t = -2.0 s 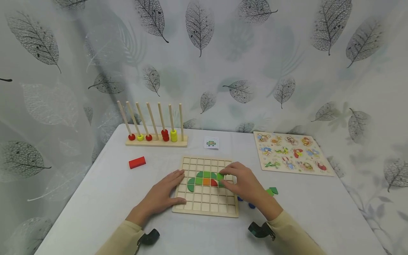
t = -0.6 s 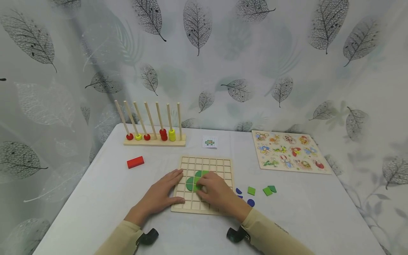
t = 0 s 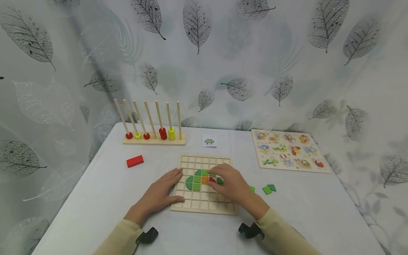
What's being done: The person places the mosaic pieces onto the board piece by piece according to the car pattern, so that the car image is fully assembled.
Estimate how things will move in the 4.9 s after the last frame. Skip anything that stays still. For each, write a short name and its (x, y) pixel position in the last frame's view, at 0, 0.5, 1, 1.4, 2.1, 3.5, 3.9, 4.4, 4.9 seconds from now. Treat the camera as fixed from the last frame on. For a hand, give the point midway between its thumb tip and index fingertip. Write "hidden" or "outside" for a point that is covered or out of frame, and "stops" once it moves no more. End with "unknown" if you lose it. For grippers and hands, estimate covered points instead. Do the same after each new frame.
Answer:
light green square tile: (252, 189) (252, 189) (252, 189) (252, 189) (251, 190) (242, 179) (236, 179) (227, 178) (218, 180)
right hand: (210, 179) (229, 172) (246, 173) (252, 180) (252, 191) (243, 182) (237, 181) (228, 181) (219, 182)

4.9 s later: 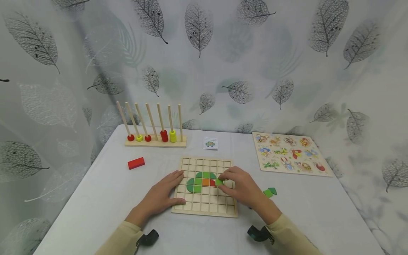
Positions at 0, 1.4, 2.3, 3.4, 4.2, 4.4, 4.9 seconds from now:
light green square tile: (219, 182) (205, 189) stops
right hand: (220, 184) (205, 191) (206, 191) (237, 177) (259, 176) (264, 176) (270, 185)

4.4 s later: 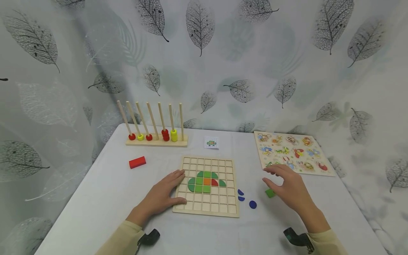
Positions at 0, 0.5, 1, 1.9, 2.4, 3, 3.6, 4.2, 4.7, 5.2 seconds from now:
light green square tile: (270, 193) (270, 193) (270, 193) (265, 194) (263, 188) (255, 181) (244, 179) (228, 183) (221, 188) (216, 189)
right hand: (266, 176) (272, 185) (271, 193) (266, 197) (265, 191) (257, 184) (246, 182) (230, 185) (222, 190) (218, 191)

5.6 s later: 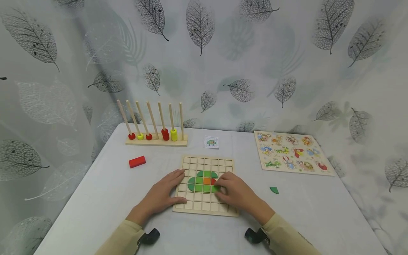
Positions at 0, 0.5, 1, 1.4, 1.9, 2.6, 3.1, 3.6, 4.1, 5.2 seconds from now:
right hand: (217, 191) (216, 192) (219, 190) (229, 183) (246, 178) (269, 179) (274, 186) (275, 190) (273, 190) (270, 191)

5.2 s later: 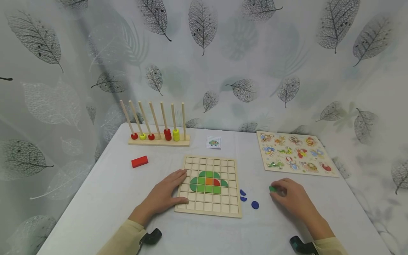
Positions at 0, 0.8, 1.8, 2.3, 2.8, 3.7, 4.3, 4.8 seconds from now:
dark green quarter-circle tile: (273, 188) (258, 183) (234, 187) (228, 189) stops
right hand: (273, 192) (257, 185) (234, 189) (227, 192) (225, 193) (231, 186) (245, 182) (245, 193)

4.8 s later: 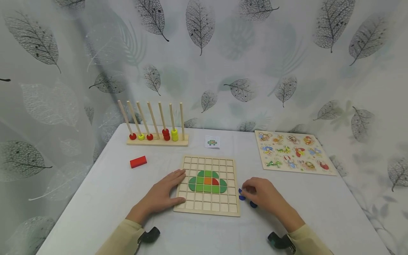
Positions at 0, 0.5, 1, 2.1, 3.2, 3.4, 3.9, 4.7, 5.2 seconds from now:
blue semicircle tile: (240, 191) (243, 188) (246, 189) (235, 182) (200, 193) stops
right hand: (243, 192) (244, 190) (248, 191) (237, 185) (201, 195) (201, 196) (200, 195) (226, 183) (244, 186)

